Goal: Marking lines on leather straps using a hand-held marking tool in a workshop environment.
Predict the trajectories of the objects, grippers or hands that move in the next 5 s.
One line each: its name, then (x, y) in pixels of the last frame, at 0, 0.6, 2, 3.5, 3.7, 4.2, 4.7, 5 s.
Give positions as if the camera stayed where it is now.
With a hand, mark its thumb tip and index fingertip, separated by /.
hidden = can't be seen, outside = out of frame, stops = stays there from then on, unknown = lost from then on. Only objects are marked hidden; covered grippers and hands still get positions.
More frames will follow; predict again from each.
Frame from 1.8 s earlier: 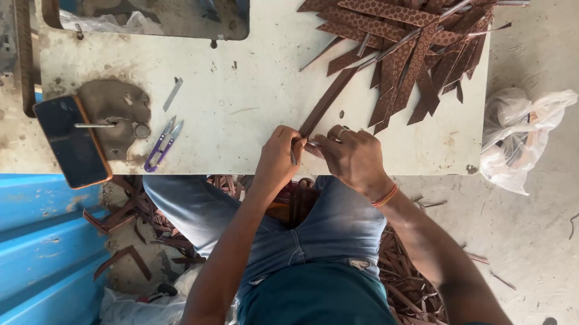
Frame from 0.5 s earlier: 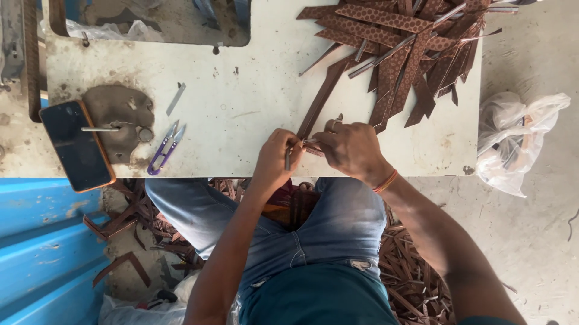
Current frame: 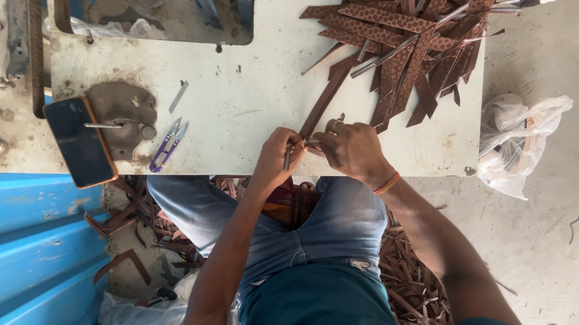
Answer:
green-handled thread snips: (313, 142) (317, 142) (321, 150) (321, 146) (320, 148) (309, 147) (319, 157) (315, 166)
brown V-shaped leather strap: (316, 113) (319, 115) (312, 113) (312, 116) (308, 111) (310, 115) (310, 118) (296, 130)
left hand: (304, 144)/(297, 142) (304, 145)/(297, 142) (301, 142)/(294, 148) (290, 145)/(286, 148) (293, 146)/(288, 148) (294, 148)/(289, 149) (285, 153)/(281, 157) (271, 195)/(267, 194)
right hand: (314, 144)/(315, 139) (316, 145)/(316, 138) (317, 155)/(322, 143) (318, 149)/(324, 142) (313, 151)/(320, 134) (305, 150)/(308, 145) (312, 164)/(322, 143) (308, 172)/(313, 155)

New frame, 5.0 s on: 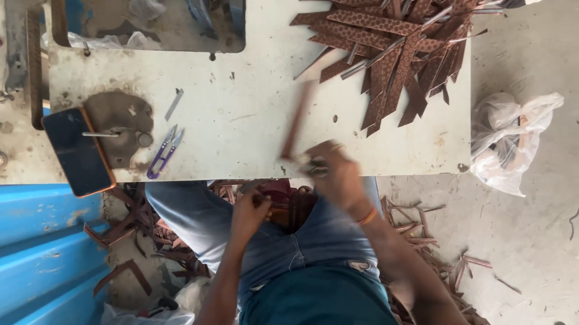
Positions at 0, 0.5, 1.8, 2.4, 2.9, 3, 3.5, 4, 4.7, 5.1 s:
green-handled thread snips: (313, 167) (402, 77) (325, 139) (325, 156) (332, 155) (322, 158) (311, 156) stops
brown V-shaped leather strap: hidden hidden (285, 123) (296, 128) (301, 128) (299, 125) (303, 122) (302, 123) (306, 126) (308, 125)
left hand: (271, 198)/(268, 197) (277, 191)/(274, 189) (289, 158)/(287, 148) (299, 155)/(294, 151) stops
right hand: (306, 172)/(310, 156) (393, 73)/(409, 73) (318, 139)/(323, 132) (321, 159)/(325, 149) (323, 160)/(326, 144) (321, 161)/(322, 148) (326, 153)/(314, 152) (326, 155)/(315, 152) (327, 156)/(313, 150) (319, 160)/(313, 156)

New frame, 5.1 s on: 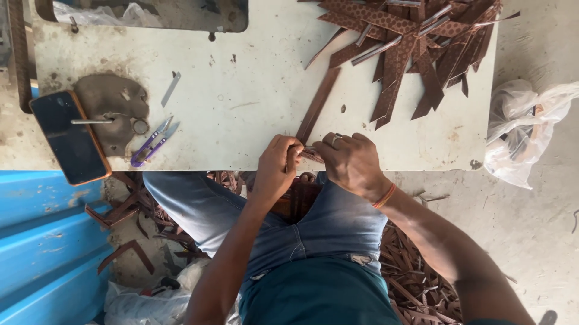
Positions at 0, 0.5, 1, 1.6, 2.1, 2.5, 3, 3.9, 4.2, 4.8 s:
green-handled thread snips: (311, 150) (313, 147) (313, 147) (330, 147) (326, 150) (324, 149) (311, 142) (316, 142) (311, 141) (310, 140)
right hand: (322, 152)/(316, 147) (326, 146)/(317, 141) (318, 146)/(314, 141) (327, 154)/(330, 141) (325, 151)/(327, 139) (326, 153)/(324, 139) (313, 145)/(313, 141) (317, 145)/(320, 141) (311, 147)/(313, 140) (308, 144)/(309, 136)

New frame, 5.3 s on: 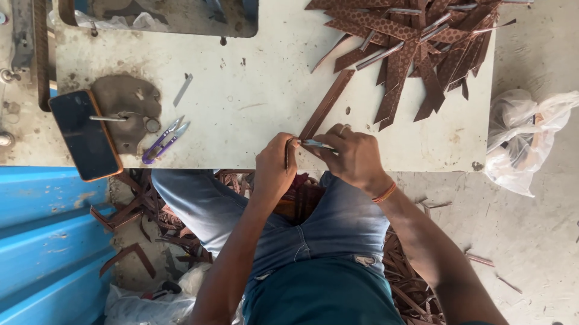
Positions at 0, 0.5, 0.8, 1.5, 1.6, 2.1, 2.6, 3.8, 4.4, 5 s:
green-handled thread snips: (318, 144) (318, 146) (316, 142) (313, 143) (311, 143) (322, 160) (221, 241) (418, 55) (336, 152) (354, 121)
brown V-shaped leather strap: (318, 115) (318, 114) (317, 112) (320, 114) (320, 115) (321, 123) (160, 223) hidden hidden hidden
left hand: (293, 141)/(294, 142) (291, 140)/(290, 142) (292, 140)/(291, 143) (289, 140)/(292, 141) (289, 141)/(291, 141) (258, 137)/(269, 138) (280, 190)/(280, 191) (286, 185)/(278, 183) (290, 192)/(285, 192) (329, 141)/(312, 123)
right hand: (316, 149)/(318, 141) (317, 149)/(317, 143) (315, 146)/(316, 139) (312, 147)/(314, 140) (312, 147)/(314, 140) (316, 161)/(324, 145) (230, 230)/(213, 210) (408, 58)/(422, 56) (323, 149)/(327, 140) (345, 125)/(351, 116)

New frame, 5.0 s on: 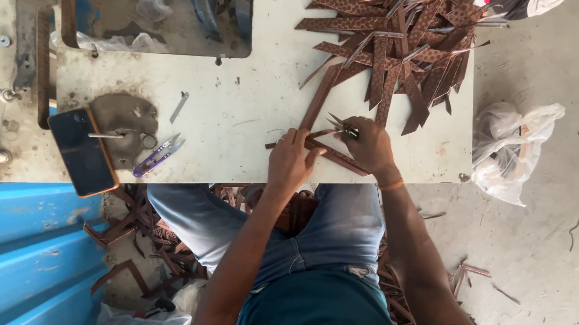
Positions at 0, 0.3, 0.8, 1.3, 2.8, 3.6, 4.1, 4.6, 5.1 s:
green-handled thread snips: (346, 130) (339, 142) (336, 154) (321, 150) (320, 150) (326, 154) (331, 155) (315, 151) (316, 146)
brown V-shaped leather strap: (312, 112) (320, 115) (317, 117) (320, 121) (321, 121) (313, 119) stops
left hand: (323, 149)/(307, 133) (312, 145)/(307, 136) (304, 148)/(299, 149) (304, 147)/(303, 147) (302, 151)/(303, 148) (293, 155)/(293, 153) (298, 149)/(294, 150) stops
right hand: (337, 134)/(343, 126) (319, 148)/(323, 138) (327, 156)/(332, 145) (322, 155)/(324, 145) (323, 151)/(321, 146) (319, 158)/(326, 152) (317, 157)/(326, 143) (318, 153)/(316, 148) (324, 151)/(319, 142)

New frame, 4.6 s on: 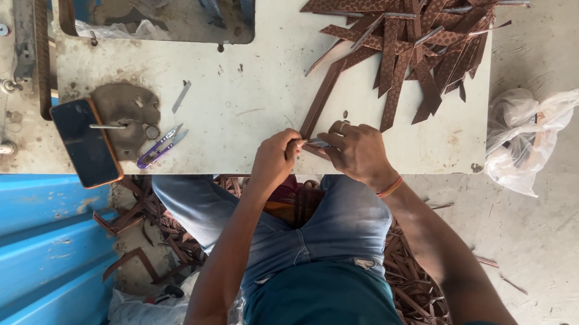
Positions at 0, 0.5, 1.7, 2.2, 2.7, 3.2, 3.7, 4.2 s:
left hand: (299, 141)/(300, 139) (297, 141)/(298, 141) (295, 139)/(295, 139) (295, 142)/(289, 146) (296, 140)/(289, 143) (296, 141)/(289, 142) (293, 142)/(285, 146) (294, 142)/(284, 146)
right hand: (321, 146)/(320, 140) (328, 143)/(323, 134) (315, 152)/(326, 139) (324, 148)/(329, 136) (313, 147)/(318, 139) (311, 144)/(316, 141) (314, 148)/(325, 138) (308, 145)/(309, 135)

